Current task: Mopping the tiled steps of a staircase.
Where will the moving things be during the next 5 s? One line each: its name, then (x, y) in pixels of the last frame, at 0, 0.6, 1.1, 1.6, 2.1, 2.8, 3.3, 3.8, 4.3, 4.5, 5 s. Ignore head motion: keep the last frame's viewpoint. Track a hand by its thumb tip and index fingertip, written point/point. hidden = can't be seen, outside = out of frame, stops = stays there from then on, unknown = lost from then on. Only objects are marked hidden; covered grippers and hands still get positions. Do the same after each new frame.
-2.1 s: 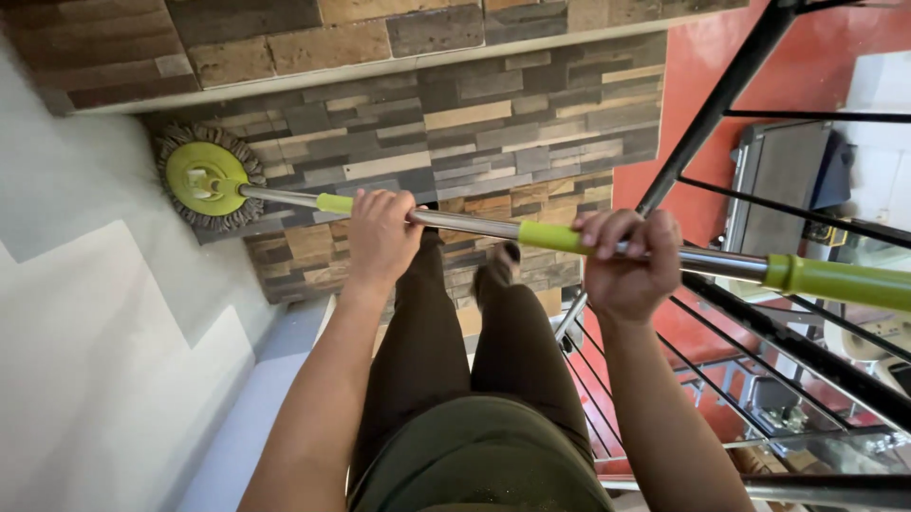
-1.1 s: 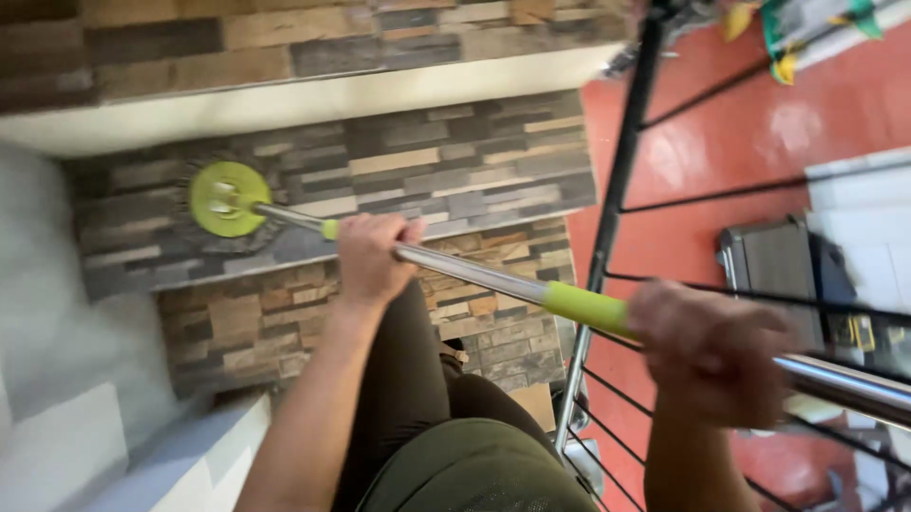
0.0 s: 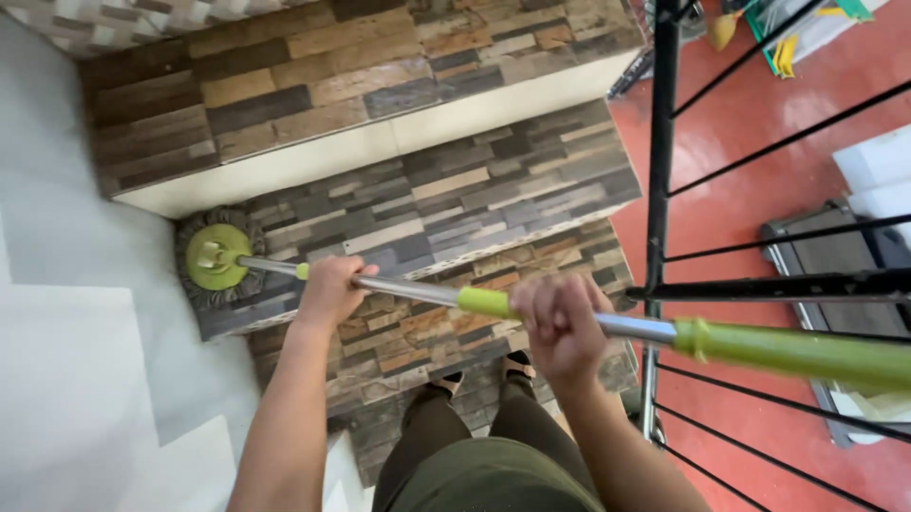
green spin mop with metal handle: (413, 289) (679, 309) (667, 308) (384, 291) (721, 376) (728, 350) (405, 277) (710, 314) (773, 327) (753, 344) (752, 346)
left hand: (376, 275)/(359, 282) (614, 260)/(594, 270) (600, 272)/(579, 280) (362, 272)/(343, 290) (653, 307)/(632, 314) (657, 298)/(626, 297) (358, 250)/(347, 260) (638, 259)/(637, 259) (710, 268)/(691, 266) (692, 279)/(669, 278) (705, 292)/(679, 288)
right hand: (567, 278)/(571, 321) outside outside (541, 272)/(547, 316) outside outside (557, 289)/(540, 319) outside outside outside outside

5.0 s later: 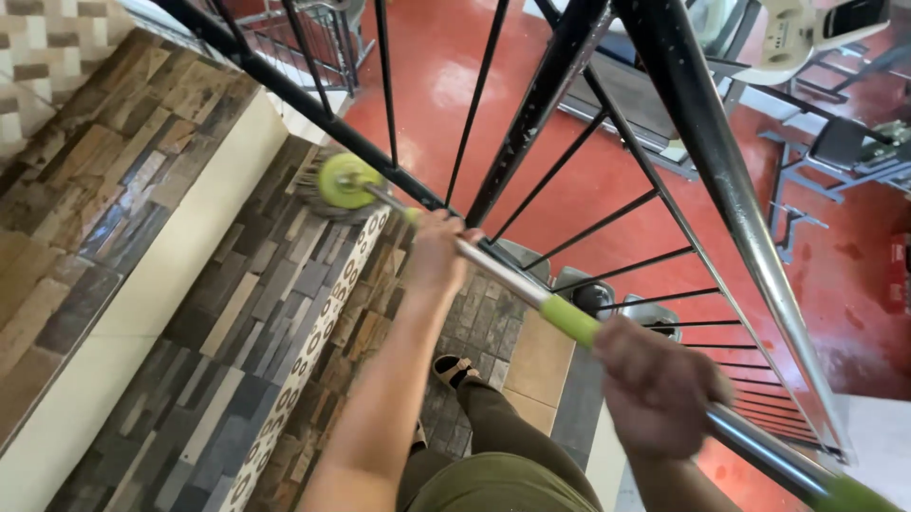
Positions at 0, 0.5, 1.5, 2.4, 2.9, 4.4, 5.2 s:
green spin mop with metal handle: (504, 274) (490, 234) (293, 485) (500, 259) (306, 454) outside outside
left hand: (475, 232)/(460, 245) (452, 209)/(452, 202) (265, 474)/(261, 481) (439, 247)/(446, 247) (307, 445)/(299, 458) outside outside
right hand: (670, 371)/(663, 403) (638, 310)/(616, 337) (369, 445)/(390, 467) (727, 266)/(695, 292) (343, 378)/(378, 407) outside outside

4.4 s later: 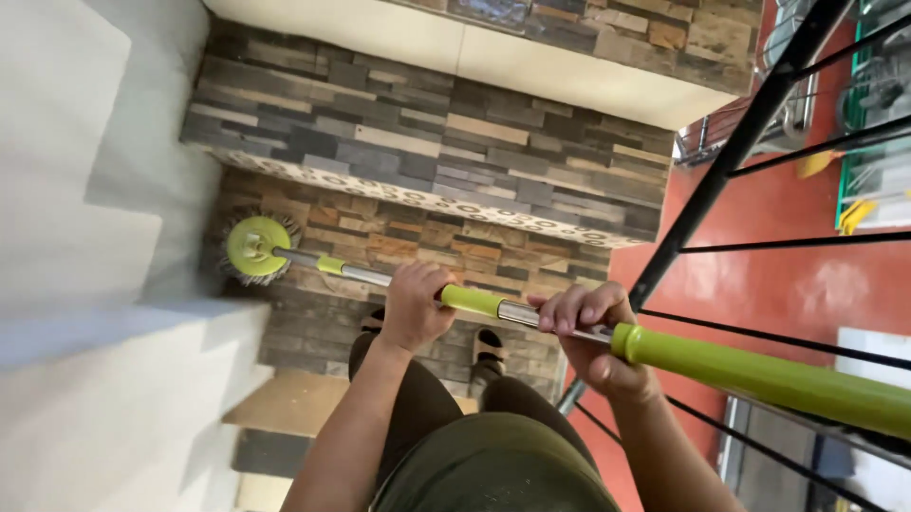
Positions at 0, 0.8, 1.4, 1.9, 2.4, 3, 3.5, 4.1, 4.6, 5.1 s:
green spin mop with metal handle: (453, 296) (347, 280) (330, 265) (325, 258) (440, 292) (378, 272) (672, 445) outside (551, 364) outside
left hand: (459, 294)/(456, 287) (377, 253)/(369, 255) (368, 263)/(357, 243) (353, 240)/(344, 252) (457, 282)/(446, 287) (368, 270)/(365, 257) (613, 412)/(617, 411) (744, 481)/(738, 479) (504, 346)/(496, 337) (636, 477)/(626, 472)
right hand: (597, 373)/(593, 323) (388, 332)/(415, 344) (349, 318)/(372, 323) (353, 312)/(376, 326) (507, 352)/(533, 361) (414, 299)/(420, 319) outside outside (649, 432)/(630, 454) outside

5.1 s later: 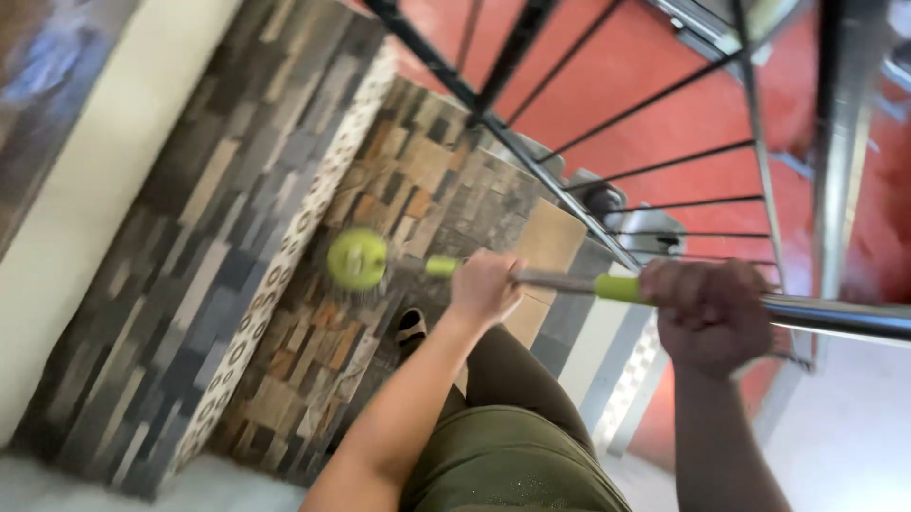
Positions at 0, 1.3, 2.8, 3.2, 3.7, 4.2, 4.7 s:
green spin mop with metal handle: (555, 282) (386, 343) (550, 298) (324, 456) (572, 313) (546, 257) (310, 454)
left hand: (513, 275)/(507, 282) (375, 362)/(364, 360) (464, 295)/(455, 298) (296, 441)/(300, 466) (487, 279)/(486, 281) (474, 222)/(464, 228) (283, 432)/(288, 443)
right hand: (749, 277)/(708, 318) (445, 271)/(470, 312) (704, 322)/(705, 288) (405, 378)/(435, 410) (872, 386)/(847, 405) (785, 288)/(761, 322) (372, 398)/(401, 425)

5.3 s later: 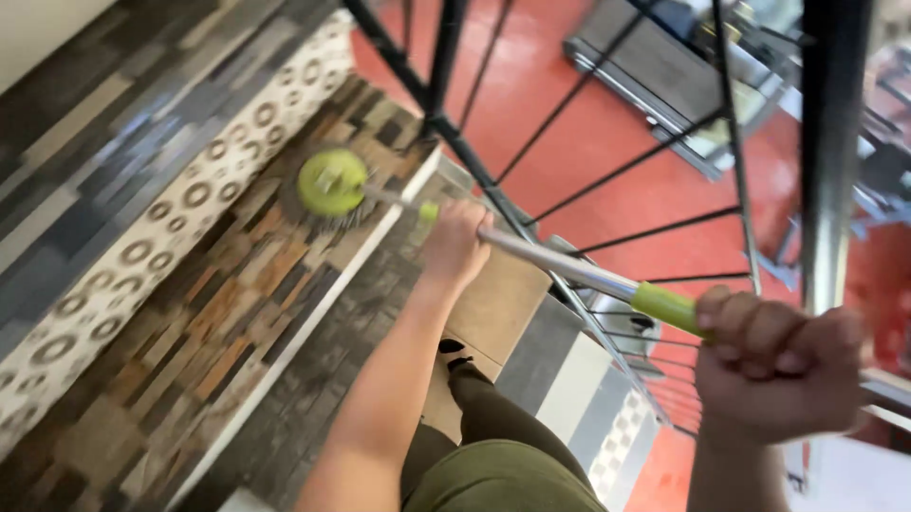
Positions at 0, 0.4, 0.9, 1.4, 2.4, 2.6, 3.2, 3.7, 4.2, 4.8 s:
green spin mop with metal handle: (558, 263) (586, 234) (372, 399) (535, 314) (531, 340) (563, 314) (448, 400) (622, 351) (625, 329) (626, 383)
left hand: (484, 224)/(482, 228) (504, 213)/(497, 216) (338, 393)/(337, 404) (469, 345)/(461, 355) (484, 331)/(480, 336) (510, 292)/(508, 297) (407, 390)/(400, 399) (547, 321)/(548, 311) (569, 282)/(558, 276) (551, 352)/(535, 357)
right hand: (839, 322)/(795, 358) (814, 272)/(836, 294) (491, 350)/(516, 363) (697, 291)/(713, 283) (703, 339)/(706, 377) (753, 333)/(751, 370) (559, 378)/(572, 415) (853, 446)/(811, 472) (801, 431)/(772, 457) (841, 406)/(836, 442)

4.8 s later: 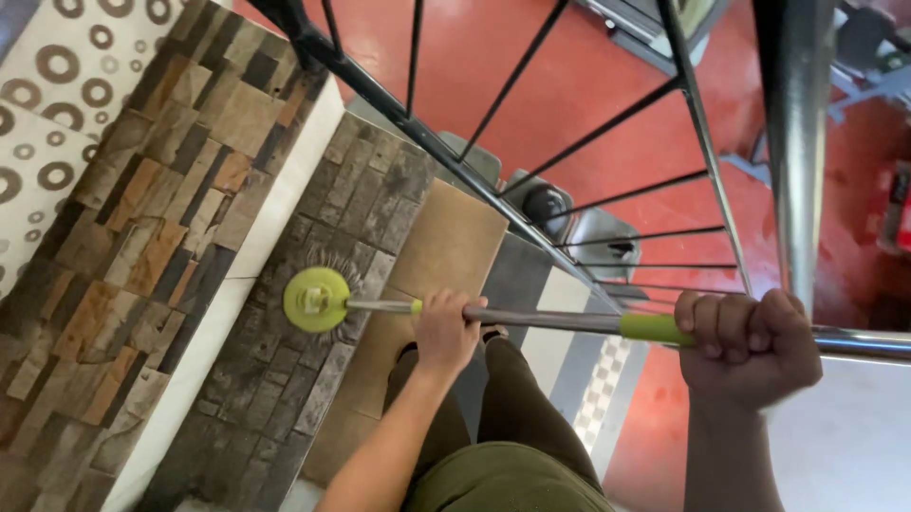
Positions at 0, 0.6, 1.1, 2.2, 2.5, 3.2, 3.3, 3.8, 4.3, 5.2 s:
green spin mop with metal handle: (548, 320) (603, 255) (525, 310) (533, 280) (518, 285) outside outside outside (266, 479) (489, 364)
left hand: (483, 299)/(468, 308) (525, 213)/(518, 218) (427, 317)/(422, 320) (477, 233)/(468, 239) (444, 262)/(435, 266) (249, 465)/(250, 478) (246, 463)/(245, 480) (257, 460)/(255, 474) (262, 413)/(262, 424) (407, 346)/(394, 351)
right hand: (777, 301)/(771, 345) outside/(891, 373) unknown

